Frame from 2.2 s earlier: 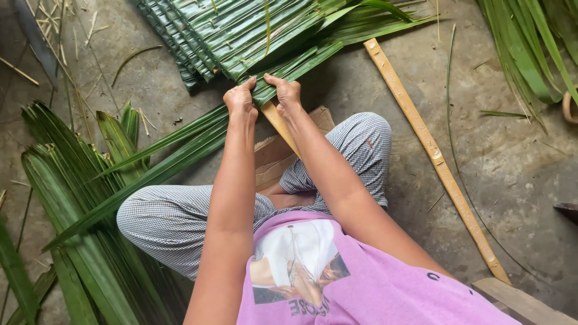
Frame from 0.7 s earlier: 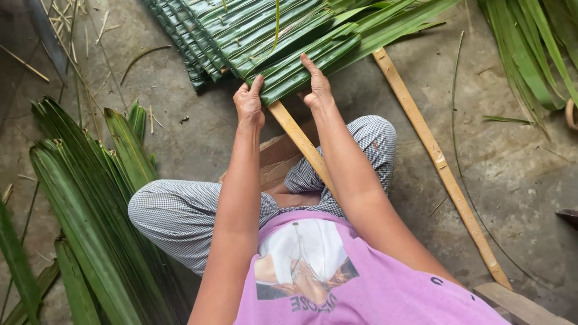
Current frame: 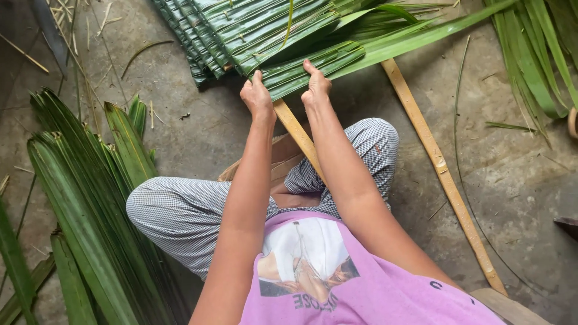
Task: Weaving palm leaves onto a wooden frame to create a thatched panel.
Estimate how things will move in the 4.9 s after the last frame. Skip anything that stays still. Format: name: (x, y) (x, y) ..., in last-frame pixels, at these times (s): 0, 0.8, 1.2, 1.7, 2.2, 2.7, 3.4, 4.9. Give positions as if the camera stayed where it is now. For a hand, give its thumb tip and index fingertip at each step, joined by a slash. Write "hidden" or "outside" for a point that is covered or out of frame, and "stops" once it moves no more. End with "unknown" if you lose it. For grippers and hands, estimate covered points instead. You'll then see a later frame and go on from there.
long green palm leaves: (318, 65) (318, 67) (319, 59) (319, 55) stops
thin green binding strip: (291, 14) (291, 14) (291, 14) (291, 14) (291, 14) (291, 14) (291, 14) outside
left hand: (256, 72)/(264, 82) (256, 94)/(291, 101) (252, 91)/(290, 107) (249, 89)/(290, 109) (246, 89)/(288, 105) (250, 86)/(282, 102) (247, 66)/(241, 87) (230, 15)/(237, 22)
right hand: (303, 60)/(310, 69) (307, 61)/(312, 72) (304, 55)/(311, 69) (301, 52)/(309, 68) (298, 49)/(299, 60) (296, 50)/(300, 58) (294, 47)/(298, 63) (271, 62)/(273, 65)

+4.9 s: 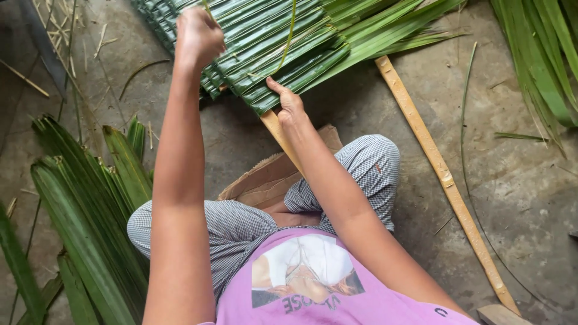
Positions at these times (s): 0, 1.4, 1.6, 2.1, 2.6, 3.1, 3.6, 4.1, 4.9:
thin green binding strip: (294, 18) (322, 108) (331, 94) (328, 90) (376, 83) (337, 59) (337, 57) (343, 53) (322, 59)
left hand: (218, 34)/(227, 41) (247, 78)/(246, 82) (246, 77)/(248, 79) (257, 78)/(251, 81) (259, 96)/(257, 104) (241, 104)/(244, 99) (264, 106)/(264, 102) (274, 103)/(272, 110) (261, 97)/(258, 92)
right hand: (265, 78)/(268, 80) (263, 81)/(268, 87) (264, 82)/(266, 83) (267, 77)/(269, 77) (268, 68)/(269, 69) (270, 75)/(273, 68) (270, 76)/(272, 69) (266, 69)/(273, 75) (270, 74)/(282, 82)

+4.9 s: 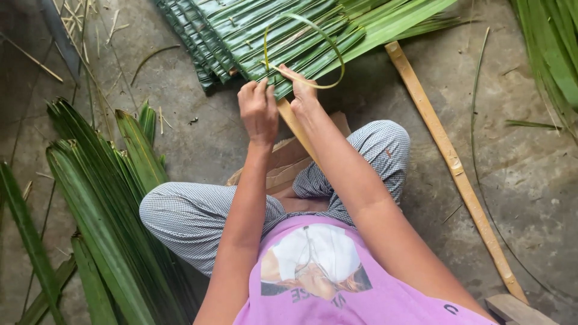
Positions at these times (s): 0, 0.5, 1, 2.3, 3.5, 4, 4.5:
thin green binding strip: (331, 43) (288, 45) (254, 18) (259, 25) (317, 43) (316, 46) (329, 48)
left hand: (269, 85)/(266, 80) (250, 40)/(258, 39) outside/(249, 8) (250, 47)/(256, 44) (311, 91)/(317, 79) (313, 105)/(321, 105) (317, 111)/(324, 109)
right hand: (278, 64)/(289, 73) (276, 66)/(290, 74) (279, 69)/(283, 72) (278, 70)/(285, 74) (280, 62)/(287, 69) (275, 58)/(288, 68) (277, 69)/(278, 70)

